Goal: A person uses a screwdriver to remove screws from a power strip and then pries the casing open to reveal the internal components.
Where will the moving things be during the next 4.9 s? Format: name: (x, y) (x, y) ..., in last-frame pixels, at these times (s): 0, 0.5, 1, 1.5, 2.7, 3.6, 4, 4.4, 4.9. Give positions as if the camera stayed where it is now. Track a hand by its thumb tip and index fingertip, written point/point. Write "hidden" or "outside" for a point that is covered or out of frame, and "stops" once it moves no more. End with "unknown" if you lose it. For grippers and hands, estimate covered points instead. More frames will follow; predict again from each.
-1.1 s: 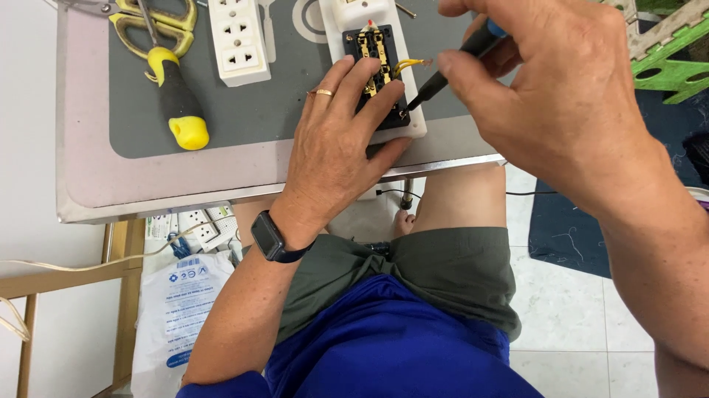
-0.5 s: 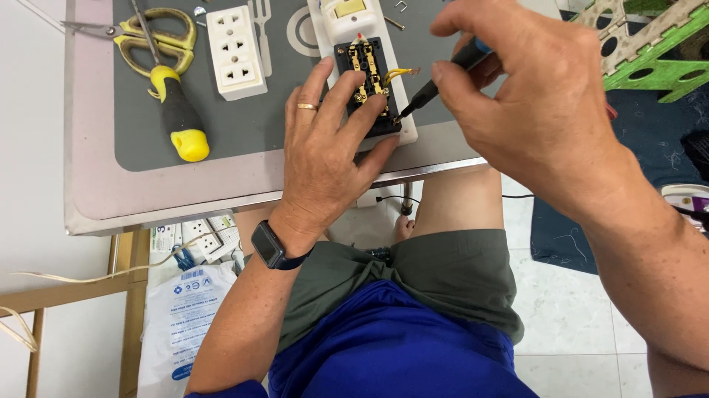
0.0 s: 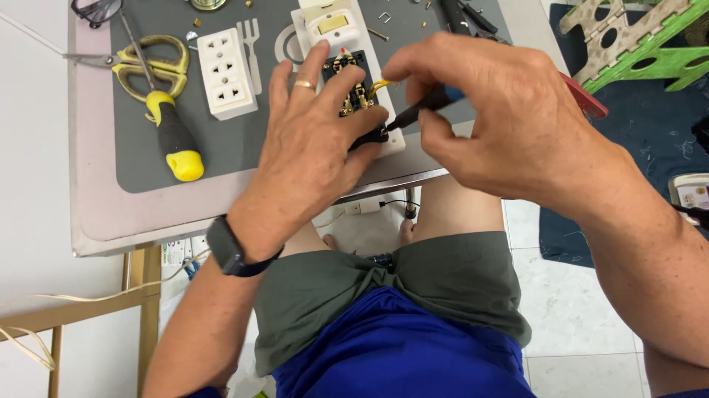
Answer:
black precision screwdriver with blue cap: (427, 106) (478, 117) (492, 78) (496, 85) outside outside outside outside outside
small metal screw: (383, 132) hidden hidden hidden (264, 99) stops
left hand: (377, 145)/(381, 117) (379, 123)/(373, 139) (395, 120)/(380, 111) (308, 13)/(285, 28) (330, 172)/(330, 154) (367, 170)/(359, 113) (358, 166)/(366, 116) stops
right hand: (433, 104)/(389, 73) (469, 117)/(452, 92) (516, 65)/(533, 40) (524, 62)/(536, 45) outside outside outside outside outside

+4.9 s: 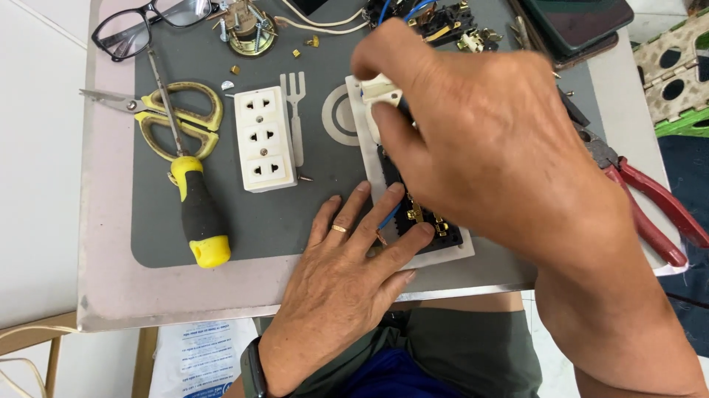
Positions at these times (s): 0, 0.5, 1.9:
right hand: (389, 99)/(378, 73) (387, 110)/(351, 90) (368, 87)/(392, 87)

